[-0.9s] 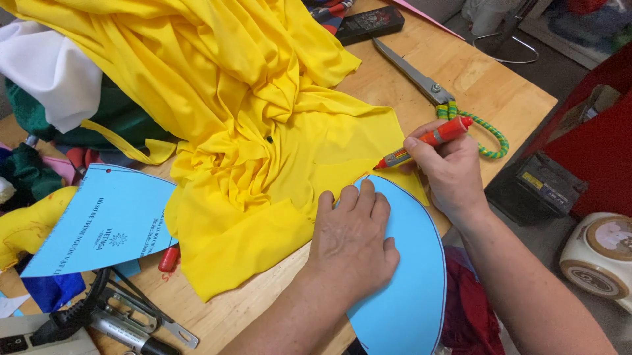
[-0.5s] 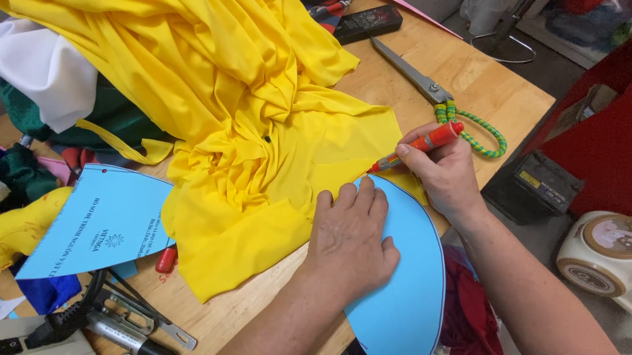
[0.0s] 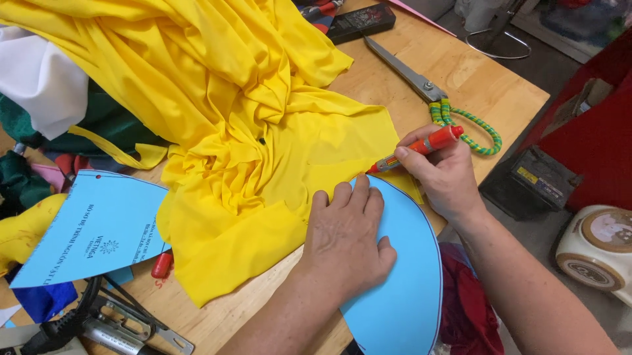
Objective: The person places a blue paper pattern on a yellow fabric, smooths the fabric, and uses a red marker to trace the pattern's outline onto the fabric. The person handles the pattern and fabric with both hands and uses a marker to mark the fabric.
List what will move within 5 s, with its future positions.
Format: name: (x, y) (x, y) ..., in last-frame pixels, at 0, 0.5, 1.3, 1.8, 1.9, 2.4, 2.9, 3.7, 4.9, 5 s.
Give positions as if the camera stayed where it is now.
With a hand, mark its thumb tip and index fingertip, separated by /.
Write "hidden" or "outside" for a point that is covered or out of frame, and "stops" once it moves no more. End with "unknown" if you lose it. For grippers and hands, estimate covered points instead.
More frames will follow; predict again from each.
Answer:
blue fish-shaped paper pattern: (392, 284) (392, 284) (392, 284) (392, 284) (392, 284) (392, 284) (392, 284) (392, 284) outside outside
red marker: (416, 149) (426, 153) (452, 168) (454, 176) (451, 175) (474, 189) (488, 196) (476, 237) outside outside
left hand: (389, 239)/(374, 190) (390, 238)/(375, 187) (390, 237)/(386, 186) (388, 239)/(390, 189) (388, 239)/(390, 190) (386, 236)/(389, 190) (389, 237)/(390, 189) (385, 244)/(390, 196) outside outside
right hand: (400, 149)/(402, 147) (410, 154)/(414, 151) (433, 166)/(437, 167) (435, 173)/(440, 171) (434, 173)/(439, 172) (453, 186)/(457, 186) (466, 191)/(469, 193) (458, 234)/(463, 215) outside outside

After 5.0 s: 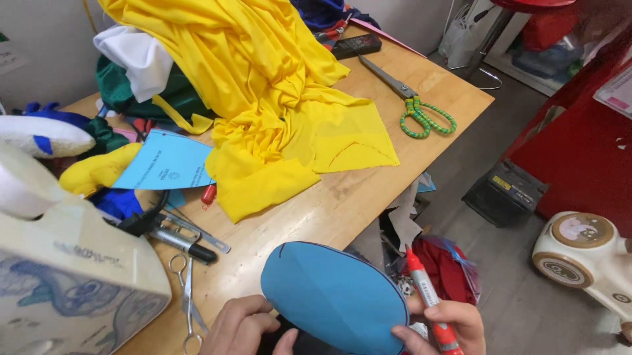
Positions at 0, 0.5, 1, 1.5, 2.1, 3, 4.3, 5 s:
blue fish-shaped paper pattern: (338, 306) (321, 314) (292, 201) (30, 60) (89, 94) stops
red marker: (430, 301) (407, 318) (382, 207) (79, 2) (147, 93) (331, 243) (309, 239) (307, 241)
red marker cap: (209, 193) (209, 193) (209, 193) (209, 193) (209, 193) hidden (261, 267) (260, 271)
left hand: (300, 325)/(279, 326) outside outside outside outside (207, 205)/(212, 192) (270, 275)/(269, 270) (277, 277)/(273, 273)
right hand: (400, 332)/(429, 309) (378, 337)/(396, 307) (345, 220)/(376, 195) (76, 38)/outside (135, 117)/(122, 95) (327, 246)/(321, 232) (308, 237)/(300, 238) (304, 239)/(292, 239)

